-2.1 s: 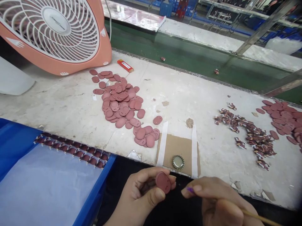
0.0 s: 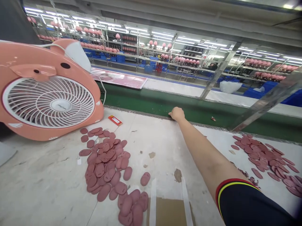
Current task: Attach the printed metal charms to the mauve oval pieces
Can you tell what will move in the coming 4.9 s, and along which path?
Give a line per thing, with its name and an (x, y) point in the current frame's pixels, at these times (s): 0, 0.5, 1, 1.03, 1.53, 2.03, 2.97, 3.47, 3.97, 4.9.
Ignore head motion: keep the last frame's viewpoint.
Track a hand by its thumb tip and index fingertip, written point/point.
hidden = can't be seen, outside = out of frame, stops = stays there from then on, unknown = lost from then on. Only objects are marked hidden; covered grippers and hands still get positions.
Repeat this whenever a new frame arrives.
printed metal charm: (170, 114) (173, 110) outside outside outside outside outside outside outside outside
right hand: (169, 112)/(172, 112) (171, 110)/(173, 110) outside outside outside outside outside unknown

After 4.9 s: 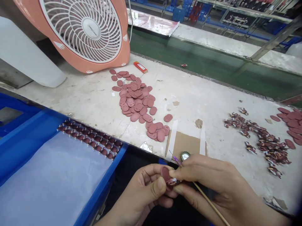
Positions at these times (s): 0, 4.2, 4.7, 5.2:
wooden glue applicator with purple tip: (202, 193) hidden hidden (179, 170)
mauve oval piece: (166, 176) hidden (57, 134) (57, 134)
printed metal charm: (173, 181) hidden (53, 134) (53, 134)
left hand: (170, 179)/(174, 176) (58, 130)/(52, 129) (135, 152)/(132, 125) (148, 160)/(143, 147)

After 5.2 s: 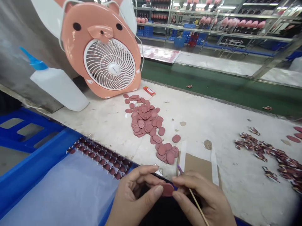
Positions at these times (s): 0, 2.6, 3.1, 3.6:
wooden glue applicator with purple tip: (194, 200) (267, 215) (265, 224) outside
mauve oval piece: (167, 190) (186, 196) (192, 202) (189, 199)
left hand: (162, 185)/(157, 171) (192, 206)/(187, 190) (203, 216)/(194, 194) (198, 211)/(190, 191)
right hand: (177, 193)/(174, 186) (221, 191)/(210, 188) unknown

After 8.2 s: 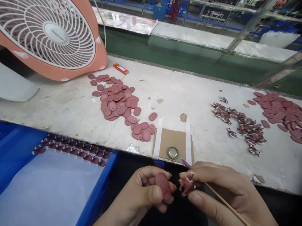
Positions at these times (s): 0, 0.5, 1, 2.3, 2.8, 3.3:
wooden glue applicator with purple tip: (218, 196) (200, 192) (197, 193) (188, 199) (187, 203) (185, 206)
mauve oval piece: (163, 186) (160, 186) (160, 183) (157, 185) (157, 184) (156, 189)
printed metal charm: (187, 184) (172, 182) (168, 182) (164, 193) (164, 194) (161, 197)
left hand: (165, 192)/(167, 178) (163, 191)/(165, 190) (161, 183)/(162, 183) (155, 189)/(163, 191) (154, 187)/(163, 190) (153, 191)/(160, 194)
right hand: (188, 191)/(185, 185) (176, 189)/(172, 185) (172, 187)/(165, 189) (169, 195)/(164, 196) unknown

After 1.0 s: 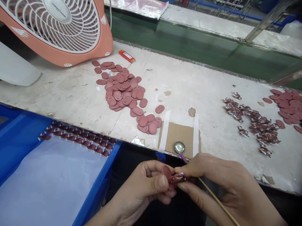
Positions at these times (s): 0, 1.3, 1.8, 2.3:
wooden glue applicator with purple tip: (210, 191) (201, 197) (200, 201) (199, 204)
mauve oval piece: (168, 177) (165, 180) (165, 178) (164, 183)
printed metal charm: (178, 178) (173, 188) (173, 189) (170, 192)
left hand: (171, 178)/(170, 178) (165, 184)/(171, 186) (163, 181)/(170, 184) (163, 186)/(168, 189)
right hand: (181, 182)/(176, 184) (178, 190)/(174, 192) unknown

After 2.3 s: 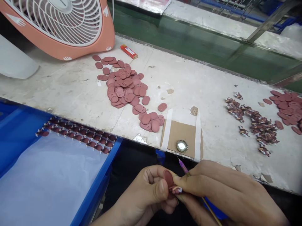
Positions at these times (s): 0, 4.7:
mauve oval piece: (169, 181) (21, 132)
printed metal charm: (176, 190) (11, 133)
left hand: (169, 184)/(172, 186) (138, 142)/(145, 142)

